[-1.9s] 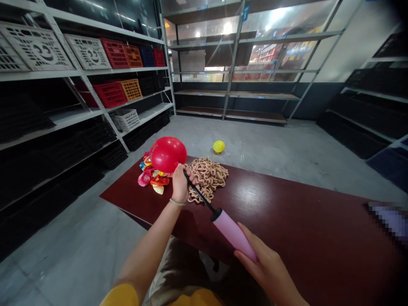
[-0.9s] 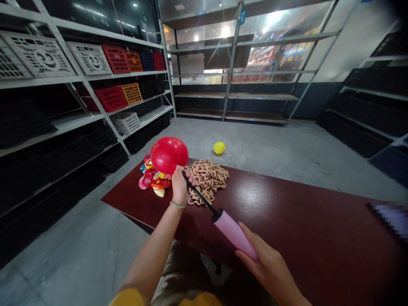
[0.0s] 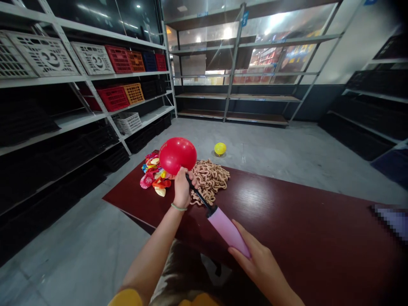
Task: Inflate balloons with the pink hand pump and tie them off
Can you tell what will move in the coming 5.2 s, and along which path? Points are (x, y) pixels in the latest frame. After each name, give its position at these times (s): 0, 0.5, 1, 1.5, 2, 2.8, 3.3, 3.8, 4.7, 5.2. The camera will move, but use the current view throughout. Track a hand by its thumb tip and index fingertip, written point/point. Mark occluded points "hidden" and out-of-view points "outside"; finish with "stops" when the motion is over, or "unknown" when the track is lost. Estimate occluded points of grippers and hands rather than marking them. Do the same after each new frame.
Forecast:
red Hello Kitty balloon: (178, 156) (168, 155) (174, 154) (169, 153) (179, 156) (182, 151) (178, 153) (178, 142) (168, 151) (173, 155)
pink hand pump: (227, 230) (225, 228) (231, 235) (223, 224) (241, 243) (224, 223) (233, 231) (219, 204) (223, 213) (239, 230)
left hand: (186, 166)/(188, 173) (185, 166)/(187, 173) (185, 165)/(187, 171) (188, 167)/(191, 174) (190, 165)/(192, 171) (195, 171)/(197, 177) (188, 161)/(190, 167) (196, 160)/(198, 166) (191, 163)/(193, 170) (188, 160)/(191, 166)
right hand: (233, 246)/(232, 221) (230, 241)/(229, 220) (238, 252)/(236, 225) (227, 236)/(227, 215) (248, 261)/(246, 233) (230, 238)/(229, 216) (237, 243)/(237, 222) (222, 215)/(222, 196) (227, 224)/(227, 206) (244, 245)/(242, 221)

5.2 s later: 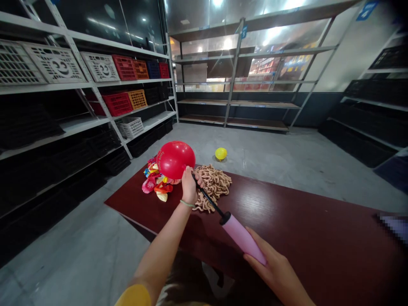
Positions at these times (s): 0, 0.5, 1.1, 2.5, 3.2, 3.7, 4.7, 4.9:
red Hello Kitty balloon: (176, 160) (171, 155) (172, 155) (172, 154) (168, 144) (184, 161) (186, 159) (176, 151)
pink hand pump: (242, 237) (232, 228) (248, 242) (225, 222) (250, 249) (223, 222) (230, 230) (249, 250)
left hand: (191, 165)/(193, 172) (192, 167)/(195, 172) (195, 162)/(197, 167) (197, 170)/(199, 176) (193, 164)/(195, 169) (201, 172)/(203, 180) (199, 172)/(201, 178) (197, 167)/(199, 173)
right hand: (247, 253)/(245, 228) (236, 240)/(235, 220) (253, 258)/(251, 232) (230, 235)/(230, 217) (255, 266)/(253, 239) (227, 234)/(226, 215) (235, 245)/(234, 223) (256, 267)/(252, 240)

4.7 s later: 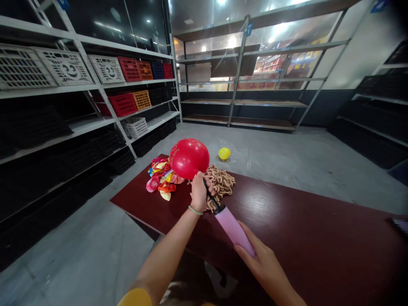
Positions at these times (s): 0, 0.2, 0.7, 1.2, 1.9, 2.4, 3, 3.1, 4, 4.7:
red Hello Kitty balloon: (189, 159) (180, 151) (184, 162) (179, 151) (178, 145) (181, 160) (191, 154) (189, 155) (204, 157) (253, 155)
pink hand pump: (233, 230) (253, 251) (227, 220) (255, 254) (227, 220) (245, 242) (243, 230) (254, 233) (240, 196) hidden
left hand: (203, 171)/(205, 178) (200, 167)/(202, 173) (201, 171)/(204, 179) (198, 166)/(199, 171) (200, 168)/(202, 173) (200, 167)/(203, 173) (205, 167)/(209, 173) (200, 163)/(202, 169) (203, 186)/(200, 193) (227, 192)/(226, 199)
right hand: (238, 245)/(237, 223) (259, 268)/(256, 241) (231, 232)/(230, 214) (261, 273)/(257, 244) (231, 234)/(230, 213) (248, 255)/(246, 232) (249, 246)/(248, 222) (261, 247)/(260, 223) (250, 208)/(248, 193) (238, 194)/(221, 175)

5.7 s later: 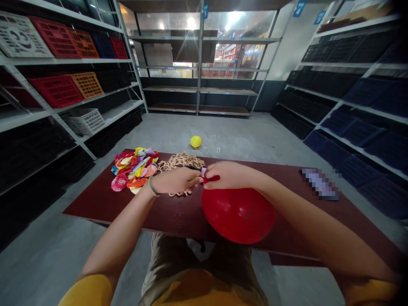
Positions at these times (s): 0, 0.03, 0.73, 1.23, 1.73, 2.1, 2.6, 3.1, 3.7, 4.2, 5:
red Hello Kitty balloon: (239, 211) (240, 214) (221, 243) (203, 243) (199, 224) (197, 225) (201, 226) (208, 222) (215, 229) (217, 205) (199, 184)
tan elastic band: hidden hidden hidden hidden hidden (185, 156) (181, 152) (188, 175) (196, 179) (190, 167) (197, 168)
left hand: (203, 180)/(196, 187) (203, 180)/(196, 187) (194, 182)/(197, 172) (180, 184)/(179, 186) (169, 183)/(169, 186) (169, 183)/(170, 186) (179, 180)/(179, 185) (186, 180)/(188, 183) (192, 177)/(193, 180) (192, 164)/(194, 167) (190, 159)/(187, 159)
right hand: (205, 186)/(212, 189) (205, 186)/(213, 190) (198, 187)/(195, 192) (180, 196)/(177, 202) unknown

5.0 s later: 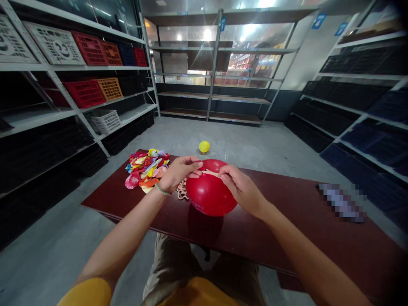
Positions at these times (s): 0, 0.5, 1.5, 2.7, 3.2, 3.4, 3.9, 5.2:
red Hello Kitty balloon: (212, 189) (215, 190) (215, 167) (225, 203) (225, 202) (226, 196) (228, 198) (219, 170)
tan elastic band: (211, 173) (223, 172) (221, 183) (215, 187) (213, 182) (212, 183) (212, 184) (201, 181)
left hand: (205, 164)/(201, 164) (204, 165)/(198, 169) (218, 184)/(218, 185) (216, 181)/(212, 193) (211, 180)/(208, 190) (210, 183)/(208, 192) (208, 186)/(206, 195) (209, 181)/(203, 181)
right hand: (222, 174)/(219, 177) (237, 169)/(236, 172) (231, 181)/(225, 183) (212, 171)/(206, 173) (219, 181)/(218, 184) (219, 181)/(218, 184) (221, 182)/(218, 185) (211, 182)/(211, 185)

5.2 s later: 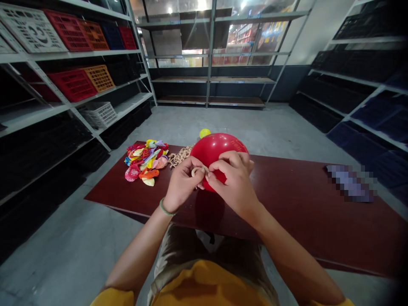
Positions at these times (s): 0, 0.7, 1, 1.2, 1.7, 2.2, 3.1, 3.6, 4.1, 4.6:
red Hello Kitty balloon: (219, 157) (221, 151) (219, 153) (219, 150) (225, 151) (232, 148) (227, 143) (239, 129) (252, 120) (255, 118)
tan elastic band: (200, 171) (203, 171) (203, 169) (202, 170) (197, 173) (200, 168) (191, 163) (222, 165) (237, 140) hidden
left hand: (208, 169)/(202, 170) (204, 169)/(202, 169) (203, 165)/(201, 167) (196, 160)/(195, 167) (191, 157)/(189, 165) (198, 159)/(195, 166) (186, 153)/(183, 162) (217, 154)/(215, 162) (208, 146)/(207, 141) (182, 153)/(183, 152)
right hand: (210, 171)/(211, 174) (210, 165)/(207, 167) (211, 167)/(210, 171) (212, 173)/(211, 176) (211, 182)/(208, 184) (211, 176)/(205, 173) (220, 186)/(232, 166) (255, 152)/(254, 136) (255, 126)/(270, 126) (226, 129)/(228, 125)

